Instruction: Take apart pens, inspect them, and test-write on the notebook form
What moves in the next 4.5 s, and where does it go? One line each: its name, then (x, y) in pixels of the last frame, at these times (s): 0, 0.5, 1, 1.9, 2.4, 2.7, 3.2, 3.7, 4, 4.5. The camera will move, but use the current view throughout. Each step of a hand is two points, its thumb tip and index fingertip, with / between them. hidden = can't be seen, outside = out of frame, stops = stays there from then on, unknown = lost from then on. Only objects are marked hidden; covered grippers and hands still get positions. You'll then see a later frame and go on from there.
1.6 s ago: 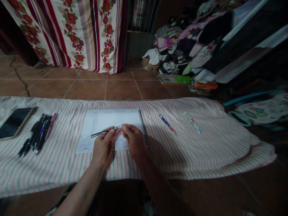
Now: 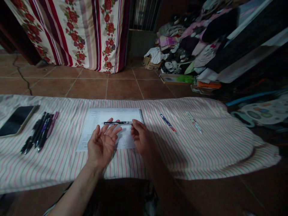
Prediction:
black pen barrel: (117, 123) (117, 124) (120, 125) (108, 131) (106, 131) (105, 130) stops
clear pen tip cone: (131, 122) (130, 122) (133, 122) (122, 126) stops
left hand: (102, 125)/(112, 120) (103, 126)/(109, 124) (108, 129)/(112, 126) (113, 131)/(113, 126) (112, 130)/(113, 128) stops
right hand: (133, 121)/(134, 121) (132, 120)/(133, 121) (134, 119)/(136, 120) (125, 124)/(124, 123) (123, 125)/(123, 123) (125, 123)/(124, 126) (124, 125)/(123, 127) (123, 124)/(122, 128) (122, 126)/(122, 130) (122, 126)/(122, 124)

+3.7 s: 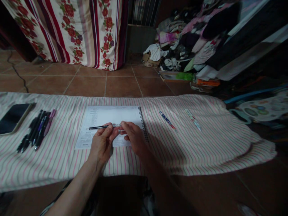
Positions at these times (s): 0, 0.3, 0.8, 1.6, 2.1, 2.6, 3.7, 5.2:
clear pen tip cone: (119, 125) (119, 125) (119, 124) (120, 126) (120, 126) (120, 125) (123, 123) (151, 124)
right hand: (122, 122)/(121, 126) (121, 124)/(121, 127) (121, 123)/(121, 121) (121, 125)/(122, 124) (122, 123)/(122, 129) (123, 122)/(122, 125) (125, 121)/(125, 121) (150, 121)/(148, 121)

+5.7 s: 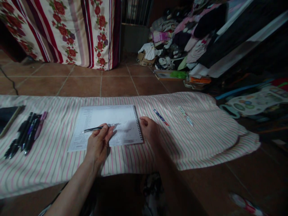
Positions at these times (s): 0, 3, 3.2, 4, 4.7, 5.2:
black pen barrel: (98, 128) (92, 128) (91, 128) (93, 129) stops
thin ink refill: (116, 124) (110, 123) (109, 123) (111, 124) hidden hidden
left hand: (107, 127)/(105, 127) (100, 127)/(98, 125) (100, 126)/(98, 126) (101, 128)/(101, 126) stops

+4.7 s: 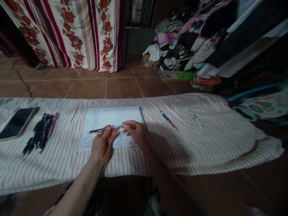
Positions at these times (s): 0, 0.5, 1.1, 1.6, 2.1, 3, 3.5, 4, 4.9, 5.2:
thin ink refill: hidden hidden (117, 125) (118, 125) (119, 125) (121, 126) (121, 126) (122, 126) stops
small pen spring: (121, 126) (121, 124) (127, 125) (128, 126) hidden hidden hidden hidden hidden (129, 127)
right hand: (124, 125)/(122, 125) (124, 123)/(122, 122) (129, 125)/(126, 124) (131, 126)/(130, 125) (132, 126)/(129, 124) (124, 128)/(123, 124) (125, 126)/(123, 126) (125, 126)/(124, 127) (131, 123)/(130, 123) (134, 121)/(132, 121)

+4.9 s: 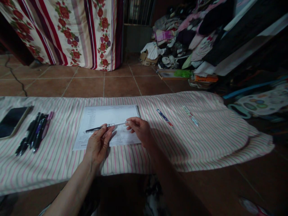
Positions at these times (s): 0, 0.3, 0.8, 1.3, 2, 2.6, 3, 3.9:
black pen barrel: (99, 128) (97, 128) (95, 128) (95, 128) (96, 128) (101, 128) (106, 127) (108, 133)
left hand: (106, 129)/(106, 126) (104, 128)/(104, 125) (102, 128)/(102, 125) (101, 128)/(101, 125) (103, 129)/(103, 126) (107, 130)/(108, 128) (109, 129)/(109, 130) (105, 138)/(107, 132)
right hand: (128, 121)/(127, 121) (130, 120)/(129, 120) (135, 117)/(134, 117) (132, 119)/(132, 119) (132, 121)/(131, 121) (117, 129)/(116, 124) (120, 127)/(118, 125) (118, 131)/(116, 128)

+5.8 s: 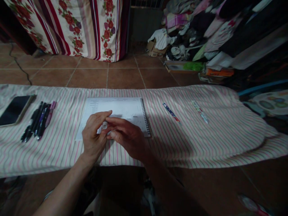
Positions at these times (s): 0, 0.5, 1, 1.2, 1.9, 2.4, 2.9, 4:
black pen barrel: (104, 127) (108, 124) (109, 123) (108, 123) (112, 119) (112, 118) (113, 118) (111, 117)
left hand: (113, 126)/(113, 115) (113, 123)/(114, 115) (112, 123)/(115, 116) (112, 123)/(115, 117) (113, 123)/(116, 118) (114, 124)/(115, 119) (115, 124)/(114, 121) (115, 122)/(113, 120)
right hand: (111, 134)/(106, 122) (112, 132)/(108, 119) (113, 131)/(109, 118) (113, 131)/(109, 118) (116, 125)/(112, 116) (117, 125)/(113, 116) (122, 120)/(118, 113) (141, 116)/(138, 113)

